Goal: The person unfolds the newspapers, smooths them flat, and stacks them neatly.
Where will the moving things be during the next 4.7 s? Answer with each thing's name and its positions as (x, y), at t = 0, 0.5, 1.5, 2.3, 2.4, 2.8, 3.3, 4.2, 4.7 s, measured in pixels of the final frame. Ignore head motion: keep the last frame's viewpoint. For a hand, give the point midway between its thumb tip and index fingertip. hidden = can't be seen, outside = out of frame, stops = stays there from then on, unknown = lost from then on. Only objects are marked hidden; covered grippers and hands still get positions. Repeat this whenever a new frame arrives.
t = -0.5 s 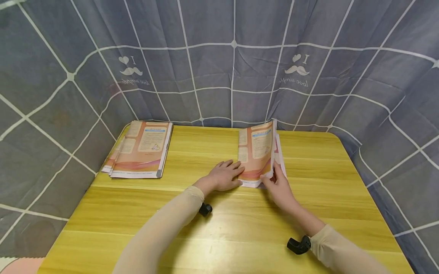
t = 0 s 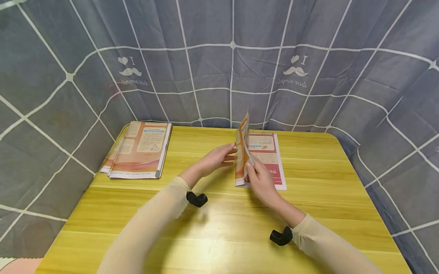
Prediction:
folded newspaper with orange and red print: (250, 157) (238, 156) (237, 158) (237, 158) (237, 158) (237, 158) (238, 160) (241, 168) (242, 169)
left hand: (233, 145) (211, 137) (192, 156) (192, 158) (192, 158) (192, 158) (192, 158) (195, 165) (194, 163)
right hand: (243, 166) (221, 162) (289, 156) (287, 157) (285, 157) (280, 159) (279, 162) (284, 170) (284, 171)

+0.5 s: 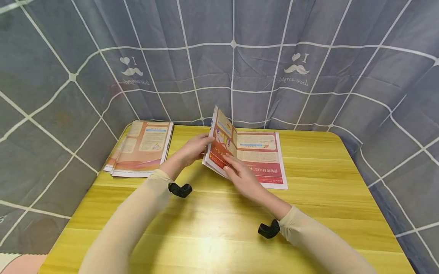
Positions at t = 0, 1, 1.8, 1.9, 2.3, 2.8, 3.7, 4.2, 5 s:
folded newspaper with orange and red print: (239, 155) (238, 157) (239, 157) (238, 157) (238, 157) (239, 159) (243, 166) stops
left hand: (212, 136) (193, 155) (193, 157) (193, 157) (193, 157) (193, 157) (196, 164) (195, 162) (201, 164)
right hand: (222, 161) (291, 155) (289, 155) (286, 156) (281, 158) (280, 161) (285, 169) stops

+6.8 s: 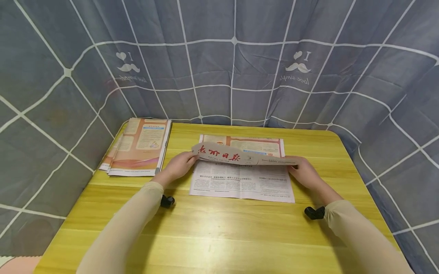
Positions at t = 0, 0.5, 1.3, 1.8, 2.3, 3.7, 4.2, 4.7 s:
folded newspaper with orange and red print: (242, 165) (242, 162) (244, 160) (243, 161) (244, 166) (248, 183) stops
left hand: (198, 156) (196, 146) (196, 128) (201, 133) (203, 137) (205, 150) (207, 148) (248, 182)
right hand: (281, 162) (280, 153) (281, 150) (283, 149) (288, 146) (287, 160) stops

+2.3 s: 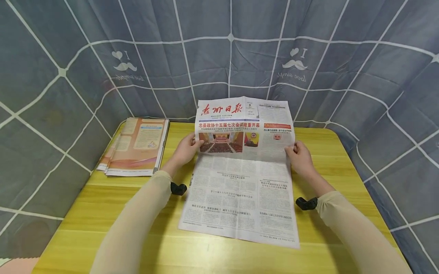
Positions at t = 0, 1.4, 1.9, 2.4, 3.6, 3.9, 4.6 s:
folded newspaper with orange and red print: (242, 164) (246, 182) stops
left hand: (201, 136) (202, 149) (205, 147) (246, 180) unknown
right hand: (286, 144) (285, 158) (285, 157) (285, 157) (284, 163) (281, 163) (279, 165)

